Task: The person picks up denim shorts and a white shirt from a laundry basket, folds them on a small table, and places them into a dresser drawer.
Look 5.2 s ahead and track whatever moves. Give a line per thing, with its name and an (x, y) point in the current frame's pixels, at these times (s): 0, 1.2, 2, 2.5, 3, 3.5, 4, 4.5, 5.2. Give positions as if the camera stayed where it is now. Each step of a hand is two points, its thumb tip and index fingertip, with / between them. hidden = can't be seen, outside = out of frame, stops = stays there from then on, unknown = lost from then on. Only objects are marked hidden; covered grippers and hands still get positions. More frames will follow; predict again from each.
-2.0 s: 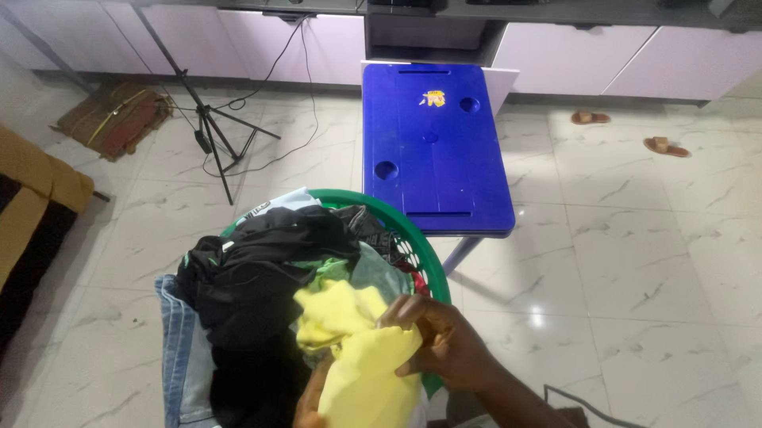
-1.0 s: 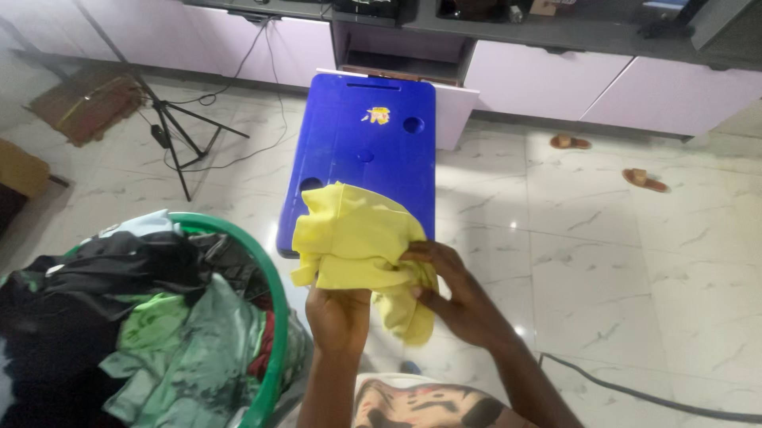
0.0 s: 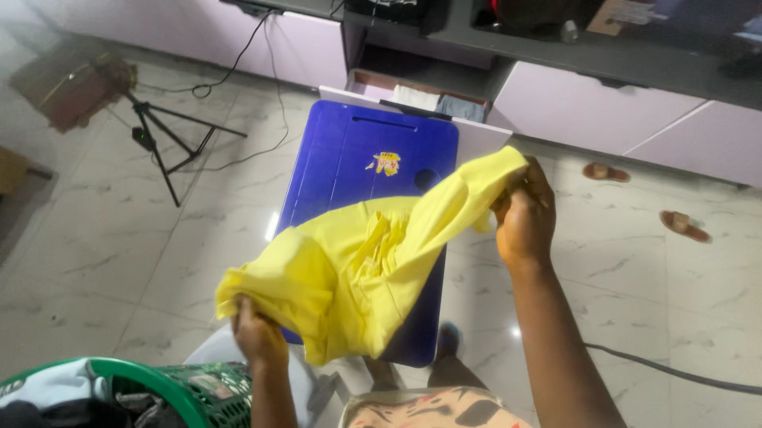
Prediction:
yellow dress: (363, 264) (354, 260) (381, 46) (364, 212) (362, 225) (357, 218) (351, 217) (353, 202) (346, 205)
left hand: (250, 291)/(254, 277) (320, 341)/(311, 337) (276, 42)/(264, 40) (308, 261)/(302, 263) (300, 269)/(292, 277) (257, 264)/(251, 272) (343, 211)/(326, 200) (351, 175)/(343, 178) (345, 187)/(341, 188)
right hand: (513, 177)/(504, 156) (400, 265)/(409, 263) (478, 55)/(475, 55) (409, 274)/(417, 280) (408, 284)/(421, 289) (438, 227)/(453, 219) (432, 199)/(437, 193) (427, 174)/(438, 159) (374, 160)/(374, 165)

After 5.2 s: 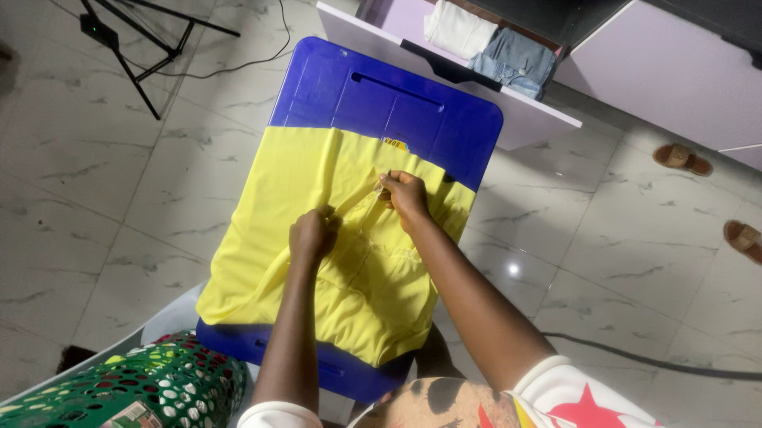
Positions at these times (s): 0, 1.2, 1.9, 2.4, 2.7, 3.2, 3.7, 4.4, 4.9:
yellow dress: (338, 244) (348, 246) (308, 297) (303, 268) (319, 251) (339, 288) (338, 288) (330, 288) (324, 292)
left hand: (338, 218)/(332, 214) (400, 377)/(400, 354) (371, 389)/(375, 371) (269, 359)/(261, 361) (301, 348)/(290, 354) (321, 366)/(328, 366) (229, 361)/(194, 354) (215, 334)/(194, 341) (197, 345)/(200, 346)
right hand: (381, 177)/(381, 181) (454, 313)/(439, 313) (392, 248)/(397, 222) (348, 292)/(373, 268) (371, 284)/(398, 264) (363, 325)/(365, 295) (322, 375)/(307, 359) (327, 373)/(316, 366) (338, 395)/(324, 376)

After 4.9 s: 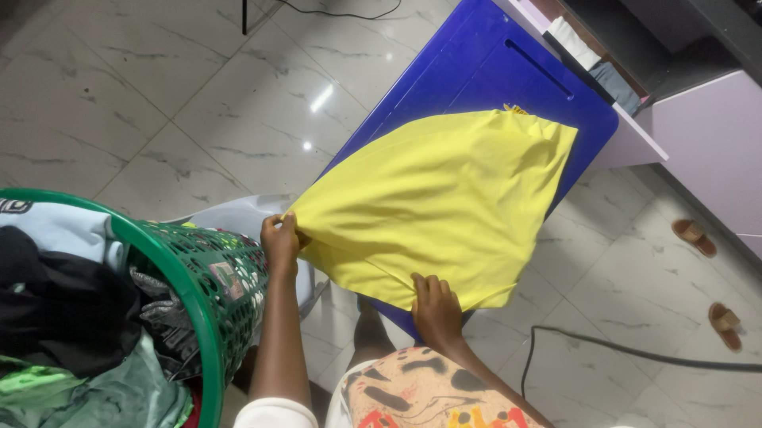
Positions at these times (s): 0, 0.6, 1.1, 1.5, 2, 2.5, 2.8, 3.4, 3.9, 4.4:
yellow dress: (438, 207) (439, 210) (436, 207) (428, 217) (431, 217) (428, 212) (431, 213) (491, 195) (487, 194) (480, 198)
left hand: (292, 213)/(288, 217) (285, 206)/(280, 211) (283, 199)/(278, 202) (269, 243)/(264, 247) (293, 258)/(308, 260) (280, 251)/(284, 244) (273, 240)/(265, 241) (546, 121)/(524, 111) (499, 154)/(496, 134) (454, 245)/(429, 245)
right hand: (420, 298)/(416, 277) (430, 301)/(428, 292) (465, 312)/(456, 300) (456, 328)/(435, 309) (437, 325)/(434, 309) (420, 318)/(414, 298) (426, 312)/(419, 296) (497, 277)/(505, 262) (530, 163)/(542, 162) (511, 185)/(525, 158)

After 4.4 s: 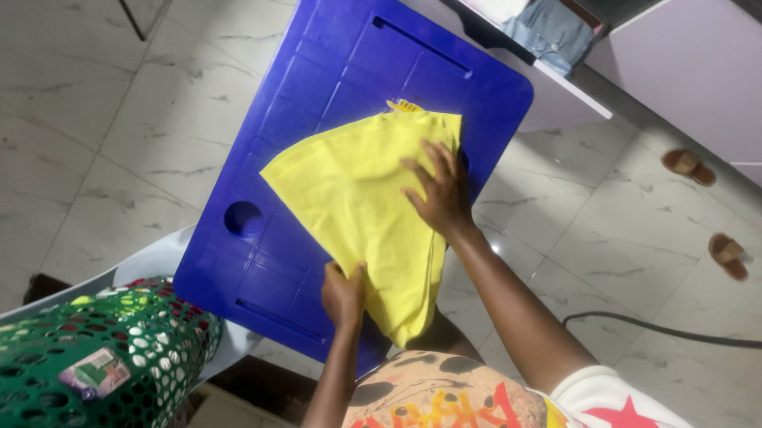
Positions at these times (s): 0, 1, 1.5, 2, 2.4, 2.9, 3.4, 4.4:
yellow dress: (375, 208) (325, 219) (361, 203) (374, 212) (368, 221) (360, 219) (353, 231) (384, 228)
left hand: (360, 263)/(337, 267) (319, 285)/(289, 274) (306, 257)/(290, 248) (328, 277)/(327, 269) (320, 290)/(314, 274) (323, 301)/(304, 300) (310, 315)/(302, 310) (357, 291)/(336, 269)
right hand: (404, 188)/(408, 156) (382, 193)/(380, 144) (321, 112)/(305, 121) (401, 127)/(393, 136) (358, 210)/(329, 177) (352, 178)/(339, 132) (344, 278)/(318, 247) (385, 283)/(397, 293)

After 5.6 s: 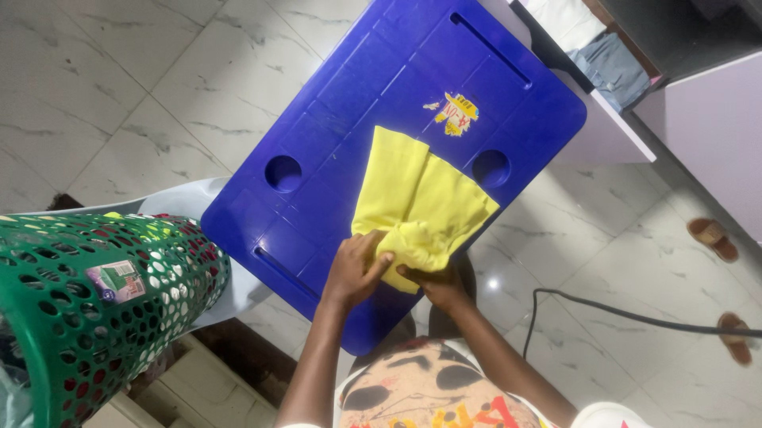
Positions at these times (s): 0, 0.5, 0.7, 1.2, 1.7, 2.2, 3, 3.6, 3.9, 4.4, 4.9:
yellow dress: (419, 208) (410, 198) (411, 196) (414, 195) (413, 188) (403, 191) (391, 182) (411, 183) (423, 205) (520, 193) (671, 123)
left hand: (395, 257)/(383, 233) (381, 237)/(367, 226) (369, 213)/(358, 216) (381, 197)/(353, 195) (442, 213)/(415, 193) (434, 222)/(421, 203) (446, 219)/(445, 219) (391, 179)/(361, 188) (397, 200)/(401, 197) (485, 199)/(475, 174) (656, 135)/(614, 119)
right hand: (397, 267)/(405, 242) (394, 202)/(387, 180) (381, 174)/(381, 152) (385, 171)/(408, 132) (466, 211)/(495, 190) (446, 182)/(463, 156) (413, 171)/(418, 132) (423, 196)/(448, 163) (438, 198)/(434, 176) (546, 173)/(531, 146) (698, 104)/(675, 71)

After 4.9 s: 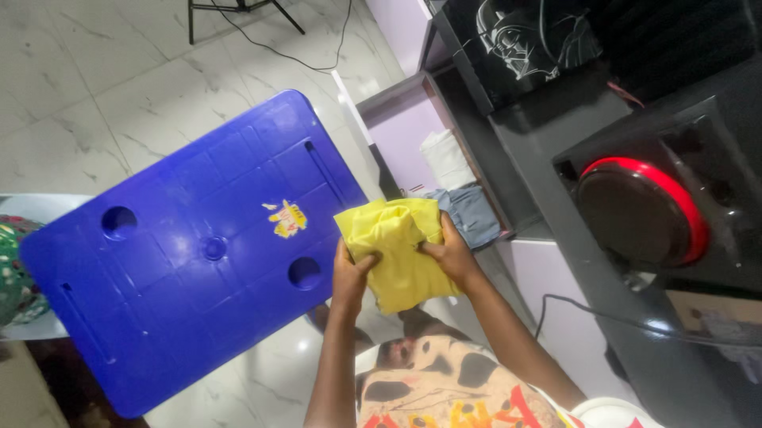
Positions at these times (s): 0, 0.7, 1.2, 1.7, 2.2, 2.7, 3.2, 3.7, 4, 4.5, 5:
yellow dress: (399, 252) (475, 209) (435, 187) (411, 154) (389, 129) (383, 133) (387, 125) (384, 120) (383, 122) (392, 132) (410, 144)
left hand: (379, 255)/(366, 230) (462, 206)/(445, 187) (428, 174)/(403, 169) (404, 152)/(380, 137) (387, 140)/(365, 129) (385, 142)/(374, 125) (398, 152)/(384, 130) (398, 152)/(391, 136) (402, 149)/(391, 132) (410, 149)/(395, 129) (449, 186)/(444, 183)
right hand: (419, 246)/(422, 216) (491, 209)/(486, 188) (444, 179)/(450, 166) (415, 150)/(422, 142) (396, 144)/(406, 113) (399, 150)/(407, 120) (407, 156)/(403, 127) (381, 131)/(376, 106) (389, 129)/(391, 106) (410, 152)/(410, 135) (453, 191)/(454, 160)

